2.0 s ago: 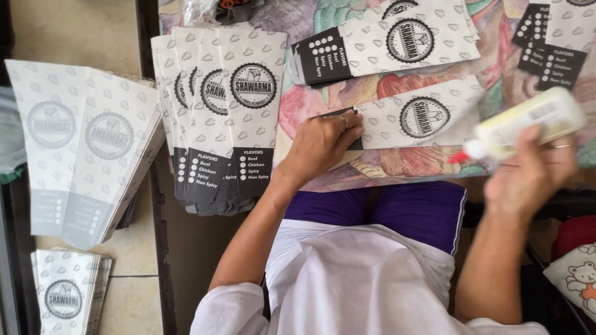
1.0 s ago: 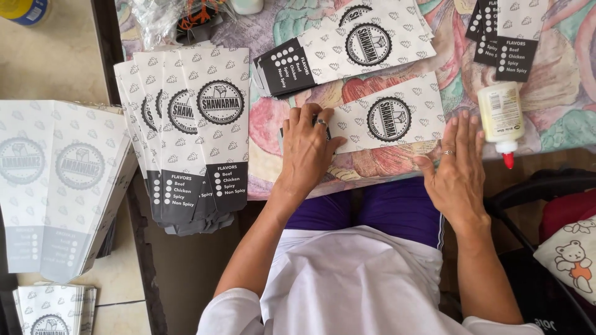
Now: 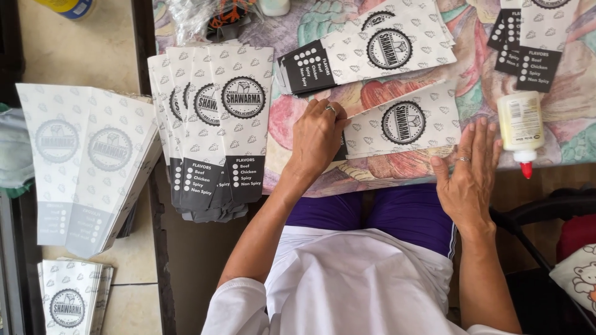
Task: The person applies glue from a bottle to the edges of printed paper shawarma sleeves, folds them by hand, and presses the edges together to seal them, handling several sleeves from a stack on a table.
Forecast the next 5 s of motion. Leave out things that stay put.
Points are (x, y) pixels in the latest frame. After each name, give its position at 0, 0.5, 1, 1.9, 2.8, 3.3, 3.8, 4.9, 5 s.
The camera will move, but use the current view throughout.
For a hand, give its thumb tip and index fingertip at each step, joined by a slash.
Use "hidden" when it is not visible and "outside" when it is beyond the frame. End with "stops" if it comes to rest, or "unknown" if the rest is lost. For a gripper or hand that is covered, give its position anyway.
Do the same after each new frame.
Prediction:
glue bottle with red tip: (521, 126) (521, 126) (519, 118) (574, 142) (559, 139) (488, 143) (523, 141) (374, 147) (436, 135)
printed paper shawarma sleeve: (382, 102) (186, 81) (214, 110) stops
left hand: (348, 120)/(338, 122) (174, 128)/(171, 119) (346, 161)/(344, 145) (335, 154)/(343, 144) (336, 137)/(331, 144) (333, 137)/(334, 139) (334, 132)/(327, 142) (330, 136)/(332, 136) (335, 135)/(332, 137)
right hand: (433, 157)/(472, 125) (431, 155)/(467, 123) (507, 133)/(523, 114) (580, 137)/(587, 126) (585, 145)/outside (484, 145)/(512, 139) (515, 139)/(550, 144) (377, 155)/(393, 137) (443, 140)/(458, 125)

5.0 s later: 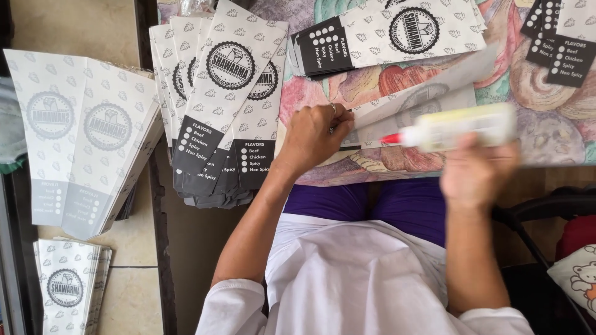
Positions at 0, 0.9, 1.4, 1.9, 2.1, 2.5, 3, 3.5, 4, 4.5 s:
glue bottle with red tip: (458, 128) (547, 129) stops
printed paper shawarma sleeve: (405, 110) (395, 117) stops
left hand: (349, 123)/(346, 124) (345, 147)/(345, 142) (344, 147)/(347, 141) (341, 147)/(347, 141) (341, 147)/(347, 141) (333, 146)/(363, 135) (349, 155)/(371, 143) (364, 168)/(381, 144) (382, 146)/(372, 145) (375, 134)/(386, 106)
right hand: (465, 134)/(483, 119) (453, 137)/(447, 139) (450, 133)/(450, 138) (451, 133)/(450, 135) (452, 131)/(451, 135) (446, 142)/(442, 136) (454, 138)/(429, 137) (415, 153)/(411, 140) (397, 141)/(399, 121) (413, 142)/(439, 78)

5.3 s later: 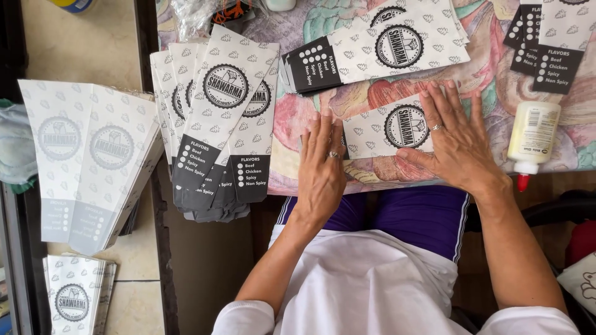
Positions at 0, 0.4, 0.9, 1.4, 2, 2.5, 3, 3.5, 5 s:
glue bottle with red tip: (533, 137) (533, 137) (533, 137) (533, 137) (533, 137) (533, 137) (552, 141) (559, 142) (371, 135)
printed paper shawarma sleeve: (384, 129) (384, 130) (384, 129) (385, 129) (246, 124) (232, 130) stops
printed paper shawarma sleeve: (379, 52) (379, 52) (379, 52) (379, 52) (381, 51) (403, 112) (406, 110) (409, 111) (403, 101)
left hand: (334, 150)/(339, 121) (345, 148)/(342, 123) (332, 157)/(351, 132) (364, 162)/(354, 129) (223, 147)/(204, 132) (345, 143)/(346, 127) (353, 135)/(352, 134) (355, 122)/(346, 126) (350, 111)/(346, 116)
right hand: (402, 153)/(424, 90) (368, 169)/(401, 95) (435, 126)/(482, 66) (451, 174)/(488, 137) (399, 78)/(397, 53) (461, 142)/(456, 120) (536, 148)/(555, 134) (552, 144)/outside (367, 144)/(382, 127)

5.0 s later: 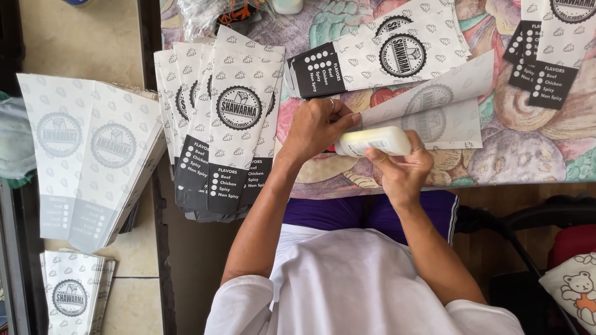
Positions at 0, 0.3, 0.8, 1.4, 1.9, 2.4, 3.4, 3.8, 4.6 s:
glue bottle with red tip: (372, 142) (487, 129) (535, 122) (534, 136) stops
printed paper shawarma sleeve: (406, 112) (399, 121) stops
left hand: (353, 118)/(349, 122) (360, 129)/(355, 130) (358, 148)/(356, 146) (344, 145)/(353, 142) (343, 147)/(354, 142) (354, 153)/(377, 142) (399, 123)/(396, 117) (339, 136)/(331, 125) (332, 144)/(318, 119)
right hand: (368, 151)/(384, 135) (492, 133)/(519, 115) (504, 131)/(506, 131) (450, 143)/(447, 145) (453, 139)/(449, 141) (451, 151)/(439, 150) (413, 149)/(435, 90) (418, 148)/(438, 90) (452, 114)/(500, 75)

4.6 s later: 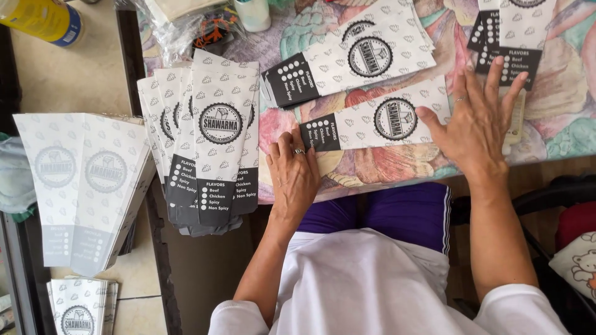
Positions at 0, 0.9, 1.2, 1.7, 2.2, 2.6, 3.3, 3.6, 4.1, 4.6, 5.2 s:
glue bottle with red tip: (514, 121) (514, 121) (514, 121) (514, 121) (499, 121) (558, 130) (522, 150) (465, 148) (365, 148) (460, 126) (496, 116)
printed paper shawarma sleeve: (374, 123) (363, 179) (211, 138) (197, 141) stops
printed paper shawarma sleeve: (351, 64) (351, 64) (351, 64) (378, 131) (378, 132) (380, 130) (383, 127) (383, 126) (379, 118) (376, 131) (377, 131)
left hand: (311, 149)/(295, 127) (343, 188)/(358, 172) (191, 155)/(179, 147) (344, 158)/(343, 145) (345, 153)/(348, 142) (334, 140)/(346, 144) (342, 125)/(331, 131) (341, 121)/(322, 132) (337, 118)/(331, 122) (342, 136)/(337, 136) (336, 157)/(333, 154)
right hand: (418, 108)/(462, 66) (429, 90)/(437, 67) (370, 85)/(366, 64) (396, 160)/(398, 143) (488, 136)/(510, 109) (562, 133)/(582, 112) (513, 151)/(541, 150) (461, 153)/(489, 147) (362, 154)/(378, 143) (468, 128)/(490, 109) (428, 145)/(425, 150)

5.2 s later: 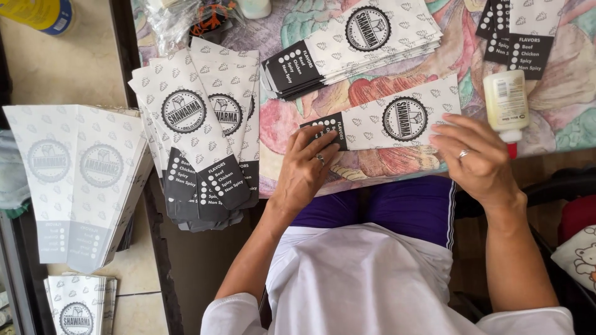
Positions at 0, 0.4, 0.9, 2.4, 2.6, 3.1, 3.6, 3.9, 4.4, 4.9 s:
left hand: (339, 149)/(336, 146) (326, 153)/(333, 146) (323, 154)/(334, 147) (341, 167)/(352, 148) (341, 159)/(350, 147) (350, 137)/(358, 131) (300, 157)/(306, 114) (347, 139)/(340, 111) (348, 143)/(340, 111) (344, 142)/(357, 120)
right hand: (435, 136)/(432, 141) (437, 137)/(430, 140) (433, 136)/(431, 139) (397, 139)/(414, 141) (401, 146)/(405, 105) (402, 147)/(406, 94) (403, 146)/(410, 93) (408, 131)/(414, 88) (392, 123)/(411, 79) (392, 178)/(416, 129)

